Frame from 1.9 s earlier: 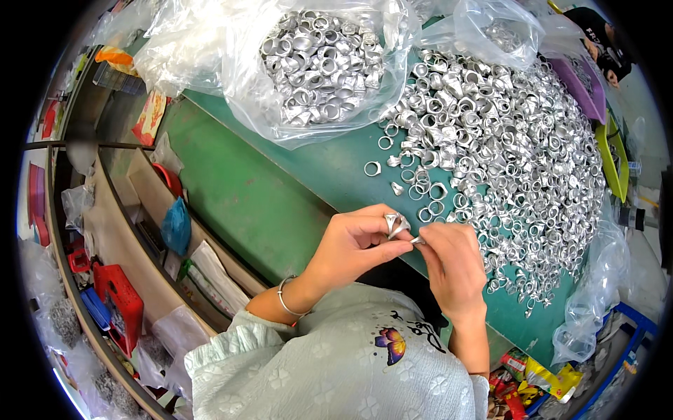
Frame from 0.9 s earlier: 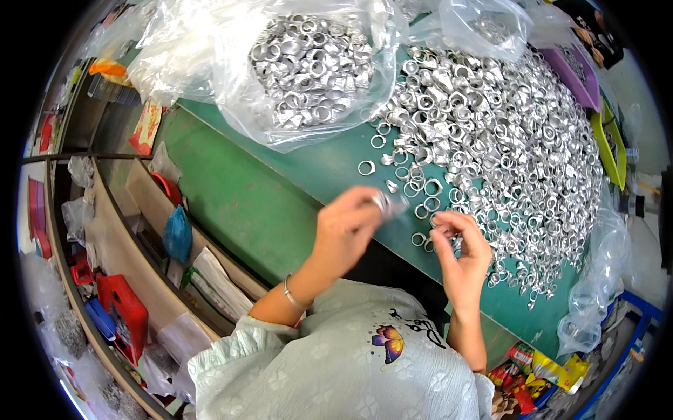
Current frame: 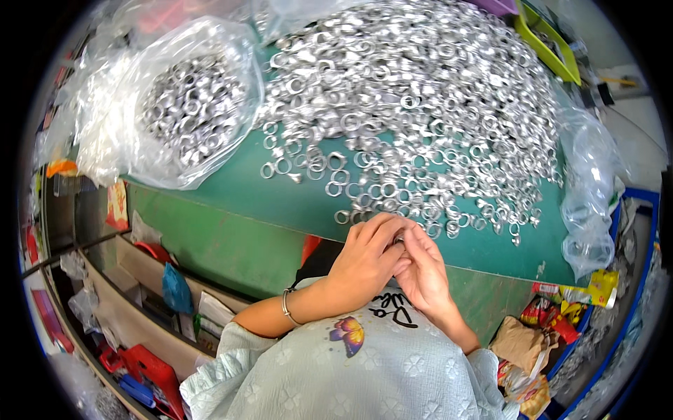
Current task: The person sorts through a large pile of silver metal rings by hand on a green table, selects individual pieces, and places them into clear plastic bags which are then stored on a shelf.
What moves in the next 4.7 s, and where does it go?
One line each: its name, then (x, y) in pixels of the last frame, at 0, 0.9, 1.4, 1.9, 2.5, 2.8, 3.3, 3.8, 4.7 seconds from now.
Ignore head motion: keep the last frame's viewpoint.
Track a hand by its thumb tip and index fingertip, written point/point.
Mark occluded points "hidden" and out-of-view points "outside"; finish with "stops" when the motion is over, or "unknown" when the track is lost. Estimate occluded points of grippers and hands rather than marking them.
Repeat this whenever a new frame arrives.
silver signet ring: hidden hidden (471, 235) (479, 239) (480, 249) (471, 247) hidden hidden hidden
silver signet ring: hidden hidden (467, 219) (485, 242) (484, 243) (472, 243) (501, 241) (523, 239) (526, 260)
silver ring: hidden hidden hidden (496, 260) (497, 264) (487, 265) hidden hidden (522, 273)
left hand: (398, 259)/(407, 242) (452, 222)/(458, 214) (463, 229)/(472, 225) (468, 239)/(479, 227) (469, 248)/(479, 237) (463, 243)/(480, 232) (457, 212)/(472, 206) (500, 231)/(511, 224) (516, 257)/(530, 247)
right hand: (413, 231)/(394, 220) (473, 233)/(483, 225) (462, 227)/(469, 221) (481, 252)/(483, 244) (482, 253)/(483, 247) (471, 252)/(471, 245) (529, 246)/(535, 240) (531, 241)/(527, 236) (535, 253)/(525, 251)

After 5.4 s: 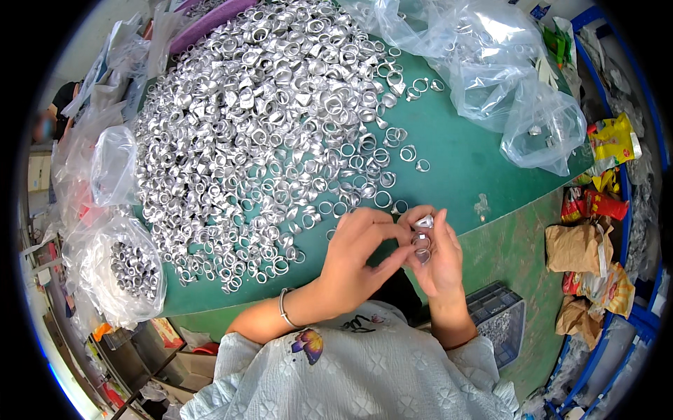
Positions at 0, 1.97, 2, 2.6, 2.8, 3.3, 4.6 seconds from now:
silver signet ring: (422, 243) (429, 270) (427, 267) (422, 279) (421, 284) (387, 263) (389, 287)
silver signet ring: (424, 223) (436, 237) (434, 235) (432, 245) (434, 246) (421, 256) (408, 272)
left hand: (405, 249)/(409, 228) (415, 278)/(416, 261) (413, 275)/(414, 259) (406, 283)/(415, 270) (406, 279)/(414, 270) (384, 257)/(394, 246) (389, 277)/(400, 271)
right hand: (448, 208)/(410, 219) (464, 229)/(424, 222) (463, 226)/(422, 220) (465, 240)/(421, 221) (466, 246)/(423, 224) (415, 263)/(399, 245) (403, 297)/(391, 247)

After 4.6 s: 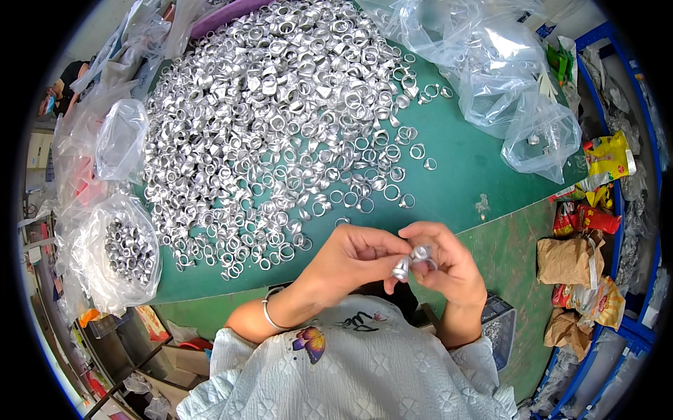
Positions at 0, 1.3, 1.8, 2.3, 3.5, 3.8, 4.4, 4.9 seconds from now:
silver signet ring: (402, 270) (390, 266) (386, 265) (392, 259) (401, 257) (397, 252) (311, 231) (269, 252)
silver signet ring: (421, 255) (403, 245) (399, 245) (405, 241) (412, 241) (409, 231) (338, 229) (284, 265)
silver ring: hidden (432, 261) (429, 260) (432, 264) (429, 252) (420, 243) (356, 255) (289, 266)
left hand: (402, 259)/(412, 255) (390, 261)/(402, 252) (390, 258)/(399, 250) (395, 255)/(406, 244) (395, 254)/(405, 243) (390, 251)/(397, 245) (297, 233)/(315, 235) (256, 250)/(274, 255)
right hand: (415, 279)/(404, 231) (406, 250)/(447, 242) (411, 245)/(432, 237) (407, 259)/(421, 238) (414, 238)/(413, 231) (405, 230)/(404, 224) (320, 218)/(323, 214) (268, 258)/(258, 237)

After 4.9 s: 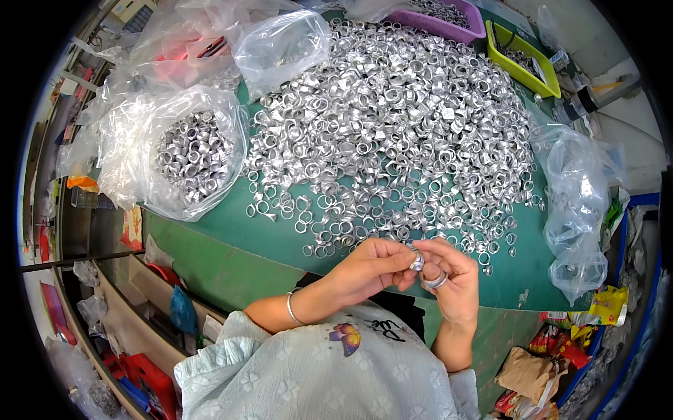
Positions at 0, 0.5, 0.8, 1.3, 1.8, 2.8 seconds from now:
silver signet ring: (416, 261) (411, 267) (414, 267) (403, 270) (413, 284) (411, 277)
silver signet ring: (433, 279) (430, 280) (432, 278) (432, 272) (425, 272) (416, 282)
left hand: (406, 253)/(418, 265) (405, 255)/(414, 271) (406, 255)/(412, 270) (410, 261)/(418, 267) (416, 271)/(427, 261) (415, 274)/(426, 280)
right hand: (422, 267)/(416, 245) (420, 264)/(410, 249) (424, 259)/(413, 250) (427, 263)/(428, 255) (427, 270)/(434, 262) (438, 281)/(441, 272)

